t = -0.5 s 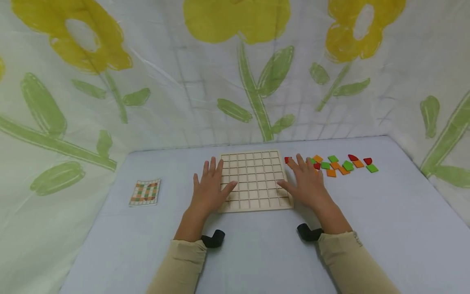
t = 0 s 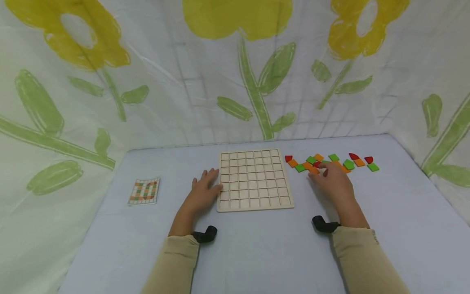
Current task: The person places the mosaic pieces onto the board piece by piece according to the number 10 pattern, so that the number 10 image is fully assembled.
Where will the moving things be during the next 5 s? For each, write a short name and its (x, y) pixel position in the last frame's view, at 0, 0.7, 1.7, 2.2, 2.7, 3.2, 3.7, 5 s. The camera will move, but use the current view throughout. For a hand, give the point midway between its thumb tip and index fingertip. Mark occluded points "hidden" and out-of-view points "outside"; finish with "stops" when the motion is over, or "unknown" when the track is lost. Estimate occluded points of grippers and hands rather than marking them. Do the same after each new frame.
orange square tile: hidden (315, 176) (273, 159) (259, 160) stops
green square tile: (300, 167) (300, 167) (300, 167) (300, 167) (300, 167) (300, 167) (298, 167) (267, 166)
right hand: (311, 172) (308, 182) (270, 157) (255, 158) (254, 158) (288, 149) (296, 167) (265, 164)

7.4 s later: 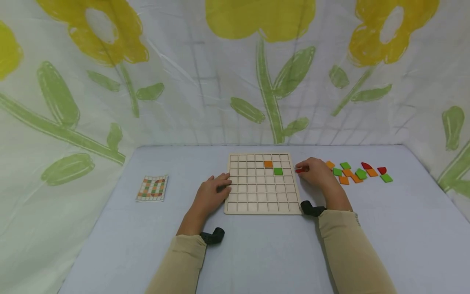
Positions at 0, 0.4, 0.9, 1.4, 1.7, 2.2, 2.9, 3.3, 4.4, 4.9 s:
red quarter-circle tile: (299, 170) (298, 160) (279, 160) (276, 163) stops
orange square tile: (317, 172) (317, 172) (317, 172) (317, 172) (317, 172) (317, 172) (317, 172) (316, 172) (312, 171) (306, 165)
right hand: (296, 171) (295, 159) (280, 159) (275, 164) (273, 163) (272, 164) (280, 162) (304, 164) (308, 172) (302, 167)

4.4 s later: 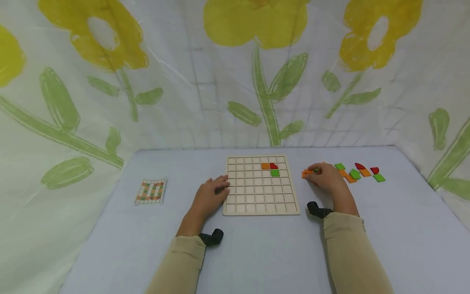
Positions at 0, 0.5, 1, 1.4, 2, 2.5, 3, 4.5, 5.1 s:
orange square tile: (308, 171) (302, 166) (280, 177) (276, 181) stops
green square tile: (316, 167) (316, 167) (316, 167) (316, 167) (316, 167) (316, 167) (316, 167) (312, 169) (285, 179)
right hand: (304, 173) (298, 168) (278, 178) (274, 182) (272, 182) (271, 184) (272, 179) (310, 170) (284, 181)

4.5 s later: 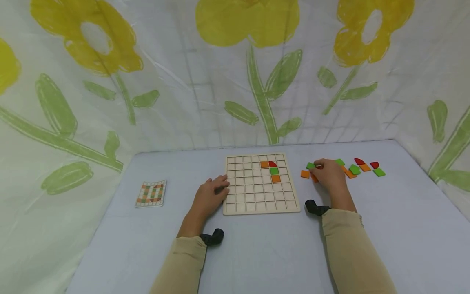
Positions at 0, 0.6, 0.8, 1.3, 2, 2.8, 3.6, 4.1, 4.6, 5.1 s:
green square tile: (311, 166) (284, 177) (278, 186) stops
red quarter-circle tile: (319, 169) (319, 169) (319, 169) (319, 169) (319, 169) (320, 169) (309, 167) (296, 175) (282, 192) (279, 196)
right hand: (309, 167) (283, 178) (277, 185) (276, 187) (314, 167) (315, 168) (306, 167) (292, 176) (279, 191) (278, 193)

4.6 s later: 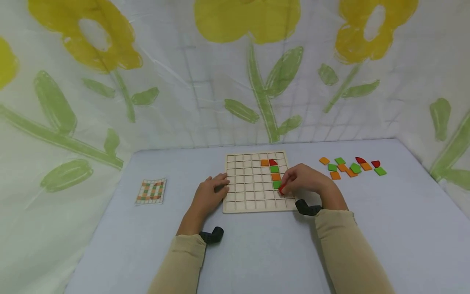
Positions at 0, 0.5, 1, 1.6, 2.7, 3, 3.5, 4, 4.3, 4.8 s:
orange square tile: (305, 172) (305, 172) (305, 172) (305, 172) (305, 172) (304, 172) (304, 172) (282, 177) (272, 191) (270, 194)
right hand: (280, 190) (279, 192) (277, 193) (278, 195) (313, 161) (304, 170) (303, 173) (280, 178) (270, 193) (267, 196)

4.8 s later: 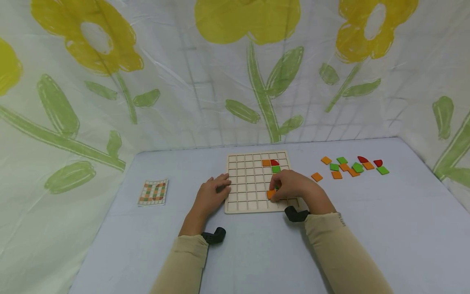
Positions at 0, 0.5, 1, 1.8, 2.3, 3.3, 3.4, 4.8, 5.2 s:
red quarter-circle tile: (363, 159) (363, 159) (363, 159) (360, 159) (359, 158) (351, 162) (350, 159) (308, 159) (292, 160)
right hand: (269, 197) (269, 196) (269, 195) (329, 154) (349, 161) (344, 161) (343, 158) (304, 160) (288, 159)

